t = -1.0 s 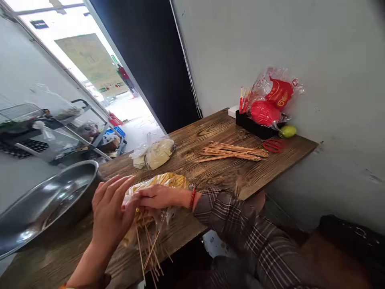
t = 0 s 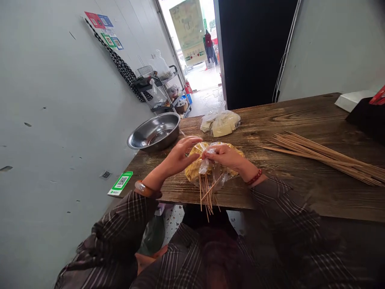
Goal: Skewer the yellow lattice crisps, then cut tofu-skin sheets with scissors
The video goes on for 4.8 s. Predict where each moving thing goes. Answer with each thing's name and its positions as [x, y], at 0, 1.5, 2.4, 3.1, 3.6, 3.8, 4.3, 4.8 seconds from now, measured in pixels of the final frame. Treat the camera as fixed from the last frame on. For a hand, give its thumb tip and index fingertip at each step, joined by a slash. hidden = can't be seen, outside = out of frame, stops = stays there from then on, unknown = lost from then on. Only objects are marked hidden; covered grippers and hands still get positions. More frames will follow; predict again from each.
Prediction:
left hand: [202, 160]/[206, 148] [188, 149]/[189, 154] [190, 156]/[191, 164] [197, 172]/[199, 176] [196, 169]/[199, 175] [195, 169]/[197, 174] [194, 176]/[201, 171] [193, 168]/[194, 167]
right hand: [203, 155]/[203, 161] [200, 164]/[204, 165] [202, 167]/[207, 174] [184, 168]/[190, 174] [196, 174]/[196, 173] [196, 169]/[197, 172] [195, 167]/[195, 172] [194, 165]/[199, 172]

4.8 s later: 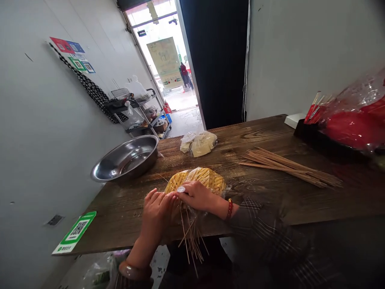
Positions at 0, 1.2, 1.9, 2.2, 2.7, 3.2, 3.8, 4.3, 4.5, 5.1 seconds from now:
clear plastic bag of skewered yellow lattice crisps: [194, 188] [196, 186] [192, 192] [190, 193] [195, 192] [192, 195] [194, 195] [195, 192] [194, 195] [200, 194]
left hand: [175, 197]/[175, 195] [179, 195]/[181, 198] [181, 194]/[184, 193] [182, 194]/[184, 193] [183, 193]/[183, 194] [181, 194]/[182, 200] [190, 195]/[192, 193] [190, 196]/[192, 198] [190, 198]/[191, 196] [190, 194]/[189, 193]
right hand: [176, 193]/[182, 200] [178, 199]/[175, 197] [182, 191]/[183, 192] [183, 191]/[186, 193] [185, 190]/[187, 193] [188, 190]/[197, 194] [186, 192]/[193, 194] [185, 190]/[193, 195] [190, 178]/[190, 180] [209, 158]/[208, 158]

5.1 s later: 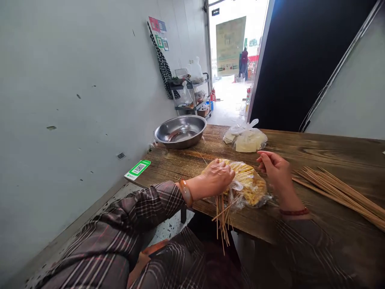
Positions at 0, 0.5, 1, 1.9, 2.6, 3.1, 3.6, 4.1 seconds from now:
clear plastic bag of skewered yellow lattice crisps: [239, 185] [226, 181] [181, 125] [182, 132] stops
plastic bag of pale tofu-skin sheets: [246, 139] [246, 139] [246, 139] [246, 139] [246, 139] [246, 136] [238, 153] [238, 165]
left hand: [228, 180]/[227, 179] [219, 160]/[216, 162] [178, 105]/[178, 106] [201, 142]/[203, 134] [215, 136]/[217, 131] [245, 132]/[244, 130] [233, 151]/[231, 151] [235, 154]/[237, 154]
right hand: [262, 154]/[258, 154] [259, 157]/[256, 158] [256, 162]/[254, 163] [253, 163]/[251, 166] [244, 164]/[241, 165] [242, 165]/[239, 167] [257, 152]/[252, 153] [250, 158]/[248, 159]

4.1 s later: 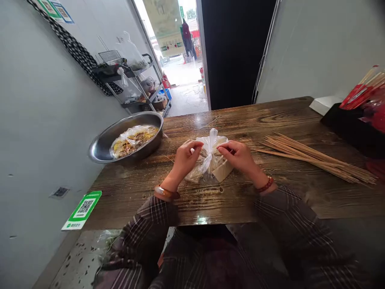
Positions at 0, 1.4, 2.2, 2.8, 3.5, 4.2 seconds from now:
plastic bag of pale tofu-skin sheets: [209, 160] [207, 168] [208, 166] stops
left hand: [201, 150]/[204, 148] [211, 161]/[211, 162] [209, 159]/[209, 161] [209, 162]/[209, 164] [209, 159]/[210, 162] [207, 163]/[207, 165]
right hand: [218, 149]/[217, 151] [210, 170]/[208, 169] [213, 159]/[211, 153] [210, 163]/[202, 155] stops

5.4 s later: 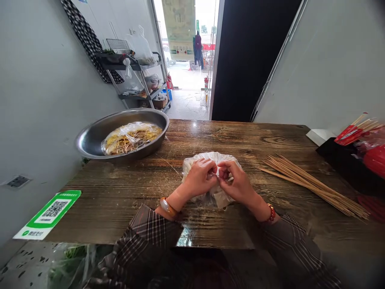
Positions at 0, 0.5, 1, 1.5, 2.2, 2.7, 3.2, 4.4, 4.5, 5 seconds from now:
plastic bag of pale tofu-skin sheets: [212, 177] [212, 177] [211, 177] [211, 177] [211, 177] [212, 176] [211, 176] [217, 170] [217, 172] [221, 179]
left hand: [213, 176]/[213, 177] [213, 178]/[216, 178] [212, 175]/[212, 175] [213, 173]/[212, 174] [209, 168]/[209, 171] [213, 168]/[216, 170] [194, 152]/[198, 160] [188, 148]/[191, 147] [188, 147]/[192, 148] [209, 218]/[210, 191]
right hand: [221, 177]/[218, 168] [220, 178]/[214, 169] [220, 176]/[218, 168] [222, 179]/[220, 175] [223, 178]/[220, 173] [217, 177]/[218, 180] [219, 177]/[220, 180] [251, 151]/[249, 148] [253, 151]/[252, 148] [267, 179]/[260, 180]

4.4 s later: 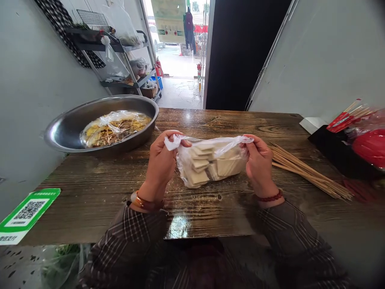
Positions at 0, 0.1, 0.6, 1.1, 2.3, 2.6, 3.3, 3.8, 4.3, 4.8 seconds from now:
plastic bag of pale tofu-skin sheets: [211, 161] [212, 162] [215, 164] [214, 164] [210, 148] [208, 142] [200, 138] [204, 140] [218, 147] [218, 147]
left hand: [179, 138]/[182, 136] [178, 136]/[183, 138] [204, 211]/[205, 182] [226, 250]/[217, 228] [199, 170]/[193, 143] [198, 158]/[190, 139] [226, 156]/[223, 149] [221, 160]/[220, 158] [218, 175]/[218, 167] [175, 205]/[166, 188]
right hand: [247, 140]/[245, 137] [249, 140]/[248, 136] [263, 168]/[255, 169] [240, 205]/[227, 199] [239, 148]/[236, 153] [244, 143]/[239, 143] [249, 138]/[247, 134] [254, 142]/[250, 136] [252, 187]/[246, 179] [246, 208]/[240, 194]

